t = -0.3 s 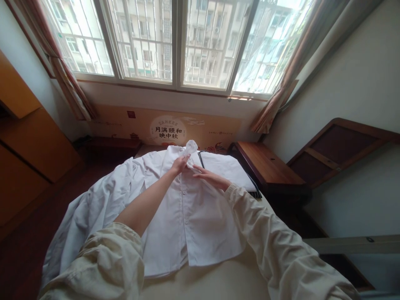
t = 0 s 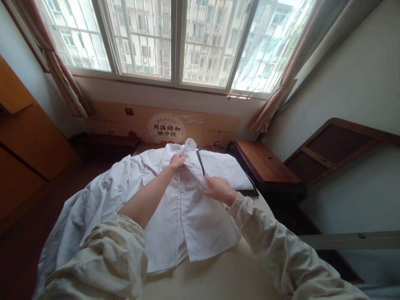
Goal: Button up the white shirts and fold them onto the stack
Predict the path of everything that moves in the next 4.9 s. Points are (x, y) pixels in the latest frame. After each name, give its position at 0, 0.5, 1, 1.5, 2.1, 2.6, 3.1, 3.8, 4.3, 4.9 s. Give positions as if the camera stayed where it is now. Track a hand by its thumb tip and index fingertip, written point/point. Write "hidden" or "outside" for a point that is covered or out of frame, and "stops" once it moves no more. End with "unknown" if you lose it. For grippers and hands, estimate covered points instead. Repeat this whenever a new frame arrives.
left hand: (186, 157)/(186, 160) (190, 159)/(184, 160) (198, 205)/(202, 190) (191, 203)/(196, 196) (185, 172)/(186, 183) (188, 175)/(186, 176) (189, 167)/(185, 167) (183, 162)/(183, 166) (184, 164)/(185, 167) (185, 165)/(186, 169)
right hand: (204, 190)/(204, 183) (206, 209)/(201, 190) (207, 210)/(207, 197) (194, 250)/(199, 233) (198, 242)/(195, 245) (181, 262)/(181, 257) (186, 271)/(179, 224) (194, 151)/(192, 146) (186, 143)/(186, 143) (183, 136)/(183, 139)

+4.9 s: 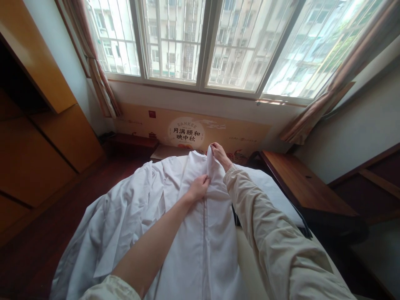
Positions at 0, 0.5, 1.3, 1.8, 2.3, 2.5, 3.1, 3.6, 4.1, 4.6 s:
left hand: (211, 180)/(211, 184) (211, 182)/(207, 186) (213, 187)/(216, 188) (211, 184)/(212, 184) (211, 185)/(211, 186) (211, 184)/(210, 182) (216, 175)/(214, 164) (208, 167)/(204, 161) (203, 165)/(201, 164) (200, 160)/(199, 163)

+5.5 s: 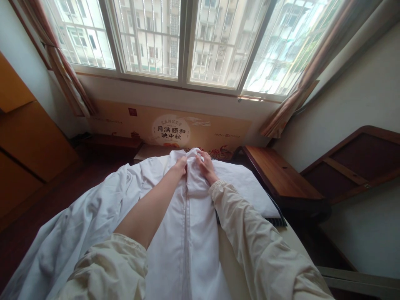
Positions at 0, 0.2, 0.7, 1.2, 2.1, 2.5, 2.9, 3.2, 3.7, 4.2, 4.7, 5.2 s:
white button-up shirt: (187, 215) (186, 215) (187, 216) (186, 215) (185, 213) (185, 217) (185, 218) (186, 218) (185, 215) (184, 215) (183, 217) (183, 223)
left hand: (192, 153)/(192, 156) (197, 153)/(199, 157) (193, 157)/(192, 158) (197, 156)/(194, 154) (188, 152)/(189, 148) (186, 167)/(181, 162) (183, 163)/(181, 164) (180, 157)/(180, 159) (188, 166)/(189, 159) (185, 163)/(185, 158) (186, 175)/(183, 164) (188, 174)/(182, 166)
right hand: (196, 156)/(195, 153) (196, 157)/(193, 152) (196, 159)/(197, 161) (194, 162)/(194, 153) (189, 169)/(187, 158) (189, 166)/(185, 158) (186, 168)/(183, 159) (181, 166)/(181, 159) (189, 163)/(188, 156) (185, 162)/(181, 155) (186, 167)/(185, 159) (181, 233)/(185, 204)

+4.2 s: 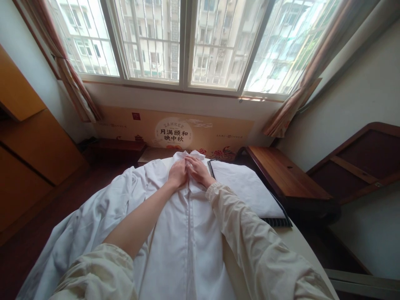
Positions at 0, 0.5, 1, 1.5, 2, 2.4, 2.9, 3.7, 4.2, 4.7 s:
left hand: (188, 165)/(188, 160) (190, 177)/(186, 167) (191, 176)/(186, 168) (194, 172)/(186, 167) (186, 195)/(184, 183) (186, 209)/(184, 192) (197, 255)/(192, 230) (195, 286)/(194, 247) (201, 264)/(199, 260) (192, 255)/(188, 255)
right hand: (188, 164)/(184, 158) (189, 170)/(188, 162) (185, 234)/(189, 205) (185, 231)/(187, 201) (186, 204)/(185, 187) (184, 245)/(188, 212) (200, 238)/(196, 226) (199, 247)/(196, 221) (207, 239)/(206, 239) (216, 258)/(219, 256)

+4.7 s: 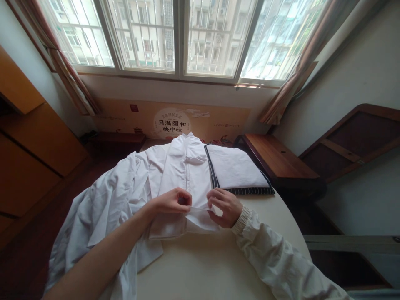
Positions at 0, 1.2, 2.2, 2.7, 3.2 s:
left hand: (189, 211)/(186, 212) (195, 195)/(186, 195) (189, 206)/(185, 202) (185, 189)/(189, 176) (185, 184)/(187, 174)
right hand: (208, 212)/(210, 210) (202, 182)/(199, 183) (184, 170)/(184, 158) (189, 191)/(186, 176) (185, 245)/(181, 207)

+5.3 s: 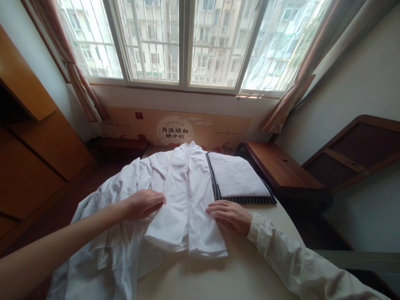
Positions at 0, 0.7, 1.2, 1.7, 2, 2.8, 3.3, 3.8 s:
white button-up shirt: (188, 193) (188, 200) (188, 186) (188, 182) (188, 176) stops
right hand: (217, 220)/(210, 220) (219, 230)/(207, 219) (214, 200)/(213, 207) (205, 178)/(204, 179) (202, 161)/(203, 161) (201, 161)/(203, 157) (206, 159)/(206, 160) (205, 164)/(208, 165)

